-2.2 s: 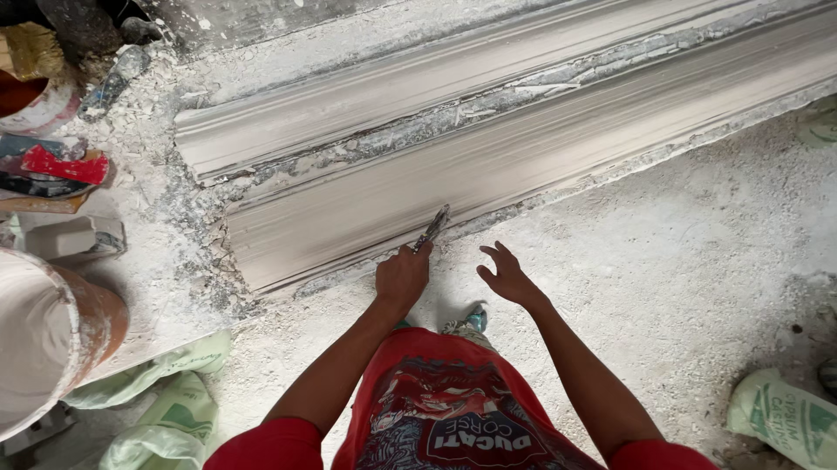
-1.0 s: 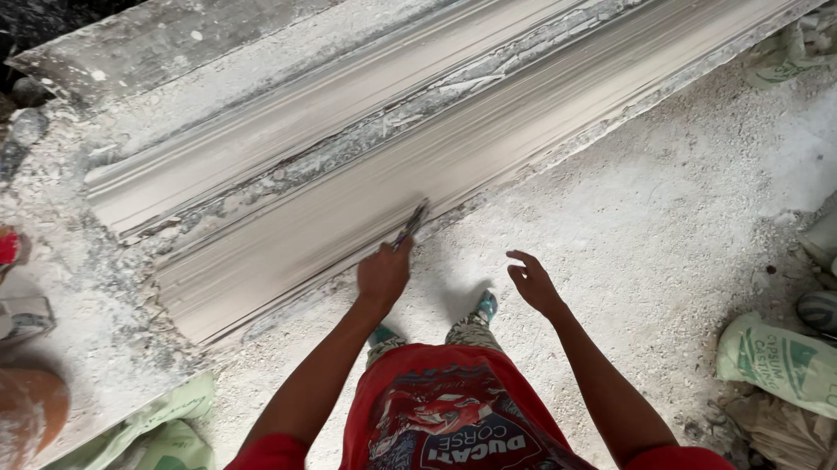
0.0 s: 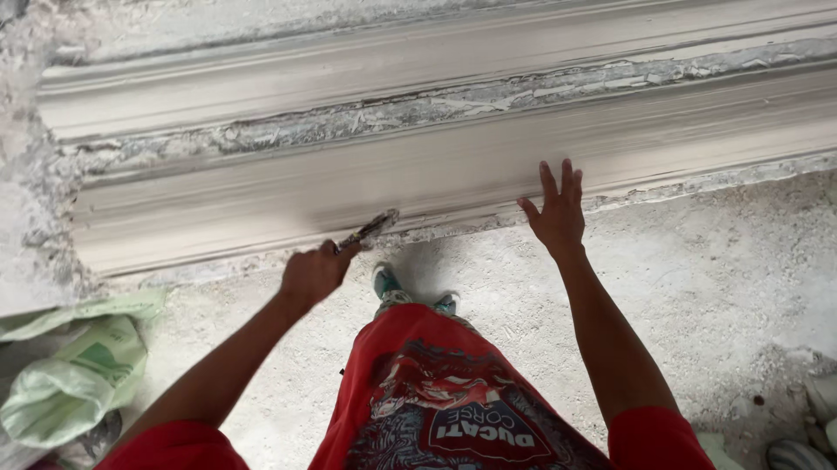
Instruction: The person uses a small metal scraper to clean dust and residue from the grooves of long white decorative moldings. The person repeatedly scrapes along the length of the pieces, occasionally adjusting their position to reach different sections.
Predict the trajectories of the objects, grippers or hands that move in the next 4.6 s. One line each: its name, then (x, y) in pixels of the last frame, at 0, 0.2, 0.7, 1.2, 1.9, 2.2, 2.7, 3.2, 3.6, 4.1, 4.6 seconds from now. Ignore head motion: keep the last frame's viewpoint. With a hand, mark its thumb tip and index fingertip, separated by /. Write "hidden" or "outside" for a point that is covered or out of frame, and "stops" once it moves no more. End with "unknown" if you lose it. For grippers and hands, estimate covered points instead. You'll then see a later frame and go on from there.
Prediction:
small metal scraper with purple handle: (365, 232) (442, 223) (474, 218) (449, 222) (465, 212) (545, 203) (587, 199) (590, 195) (557, 195) (583, 192) (624, 188)
left hand: (349, 257)/(362, 241) (419, 252)/(436, 233) (455, 246)/(464, 232) (424, 252)/(443, 233) (454, 237)/(462, 221) (525, 230)/(541, 213) (568, 229)/(579, 213) (566, 224)/(575, 211) (544, 219)/(552, 205) (575, 218)/(579, 205) (599, 214)/(613, 198)
right hand: (515, 198)/(543, 160) (518, 202)/(544, 164) (522, 203)/(544, 164) (531, 208)/(544, 168) (621, 186)/(647, 149) (618, 188)/(643, 152) (629, 191)/(646, 156) (634, 181)/(648, 156) (696, 166)/(720, 134) stops

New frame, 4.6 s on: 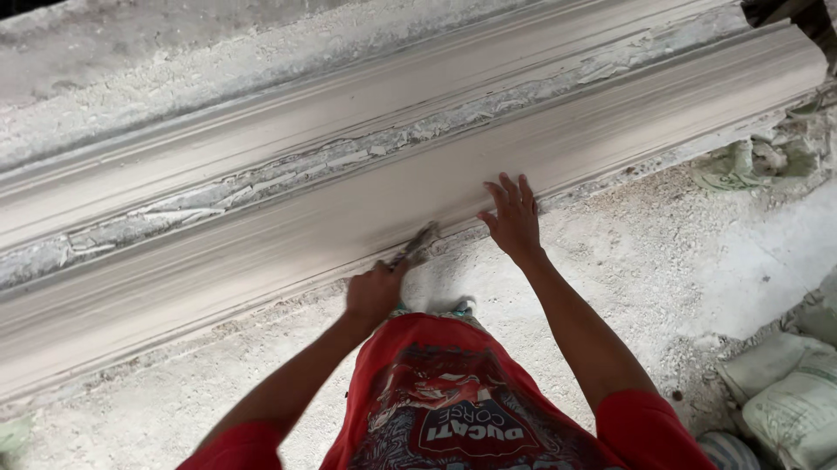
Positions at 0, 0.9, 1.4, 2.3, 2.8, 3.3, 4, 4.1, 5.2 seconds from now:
small metal scraper with purple handle: (412, 247) (448, 236) (466, 226) (468, 221) (514, 205) (559, 196) (580, 188) (566, 192) (608, 174)
left hand: (390, 278)/(403, 259) (435, 260)/(444, 247) (452, 254)/(459, 240) (457, 252)/(464, 235) (508, 228)/(510, 217) (549, 217)/(556, 203) (571, 209)/(577, 199) (555, 215)/(560, 205) (597, 199)/(599, 185)
right hand: (478, 214)/(487, 182) (497, 231)/(518, 199) (500, 234)/(516, 201) (577, 199)/(604, 166) (586, 199)/(601, 162) (592, 199)/(608, 166) (633, 188)/(638, 166) (648, 188)/(656, 165) (663, 176)/(682, 138)

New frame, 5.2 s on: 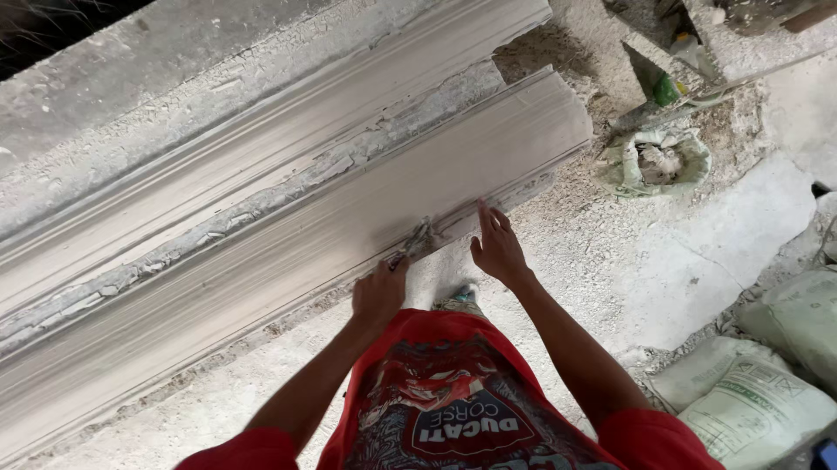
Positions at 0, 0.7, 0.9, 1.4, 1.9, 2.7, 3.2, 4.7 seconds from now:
small metal scraper with purple handle: (409, 247) (404, 246) (450, 222) (481, 250) (431, 266) (446, 242) (444, 221) (448, 218)
left hand: (396, 277)/(402, 259) (401, 272)/(408, 256) (440, 249)/(447, 235) (459, 274)/(472, 266) (439, 266)/(443, 276) (439, 260)/(437, 234) (440, 255)/(443, 240) (454, 244)/(457, 230)
right hand: (472, 238)/(481, 199) (482, 246)/(497, 211) (487, 251)/(500, 219) (493, 282)/(492, 285) (502, 302)/(502, 292) (506, 254)/(508, 243) (490, 221)/(506, 191) (567, 161)/(576, 130)

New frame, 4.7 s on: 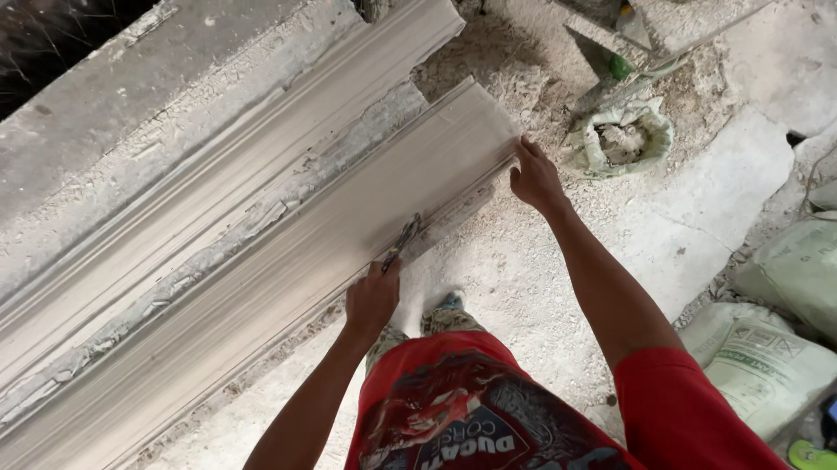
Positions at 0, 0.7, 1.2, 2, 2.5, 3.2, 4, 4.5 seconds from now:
small metal scraper with purple handle: (400, 243) (428, 226) (450, 211) (497, 169) (500, 188) (284, 401) outside outside
left hand: (410, 268)/(412, 253) (430, 252)/(433, 237) (450, 237)/(452, 220) (491, 198)/(487, 194) (498, 215)/(498, 203) (309, 417)/(277, 414) outside outside
right hand: (511, 166)/(514, 132) (526, 165)/(505, 141) (529, 168)/(514, 132) (523, 174)/(541, 143) (540, 246)/(547, 226) (385, 317)/(380, 309) outside outside

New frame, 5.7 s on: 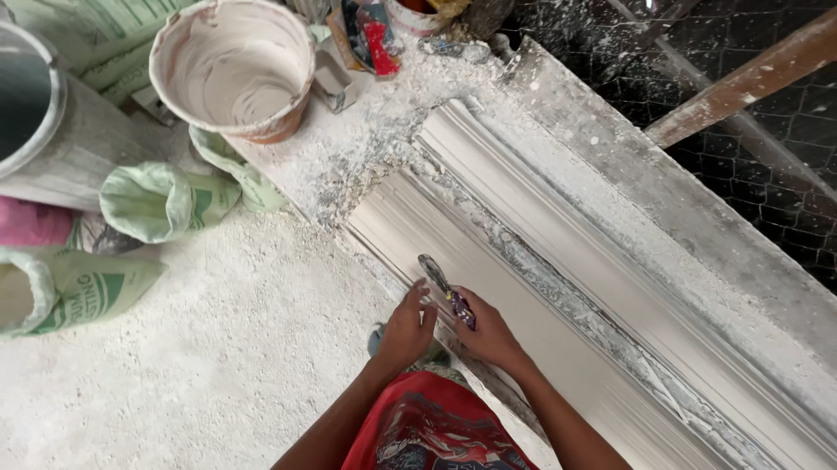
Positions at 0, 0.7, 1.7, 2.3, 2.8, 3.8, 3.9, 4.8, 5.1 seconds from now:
small metal scraper with purple handle: (447, 291) (474, 267) (526, 282) (511, 275) (493, 258) (441, 221) (455, 230) (423, 208) (463, 238)
left hand: (435, 303)/(424, 279) (450, 273)/(450, 240) (496, 274)/(492, 274) (487, 264)/(486, 258) (471, 248)/(470, 247) (420, 219)/(424, 211) (429, 226)/(431, 218) (401, 207)/(404, 200) (448, 243)/(439, 227)
right hand: (455, 319)/(453, 286) (479, 285)/(479, 262) (530, 291)/(521, 272) (516, 282)/(506, 265) (494, 269)/(488, 252) (453, 231)/(447, 219) (460, 237)/(454, 222) (429, 219)/(426, 205) (467, 260)/(475, 239)

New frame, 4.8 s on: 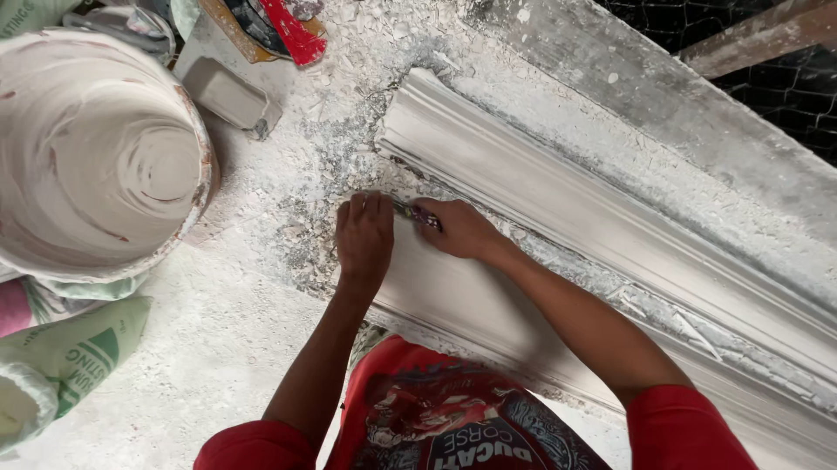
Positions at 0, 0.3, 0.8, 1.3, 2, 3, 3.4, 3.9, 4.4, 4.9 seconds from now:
small metal scraper with purple handle: (411, 211) (468, 241) (398, 240) (312, 260) (280, 262) (295, 261) (257, 301) (410, 225) (394, 194) (439, 215)
left hand: (383, 213)/(384, 205) (453, 259)/(437, 236) (403, 246)/(408, 251) (322, 284)/(305, 253) (288, 267)/(268, 255) (311, 273)/(305, 272) (279, 311)/(256, 312) (400, 234)/(399, 217) (373, 189)/(394, 181) (424, 209)/(438, 206)
right hand: (423, 230)/(414, 208) (478, 269)/(480, 237) (481, 319)/(480, 290) (529, 301)/(539, 282) (547, 306)/(557, 285) (543, 304)/(558, 280) (542, 315)/(553, 293) (591, 314)/(602, 309) (575, 317)/(592, 312) (568, 318)/(587, 314)

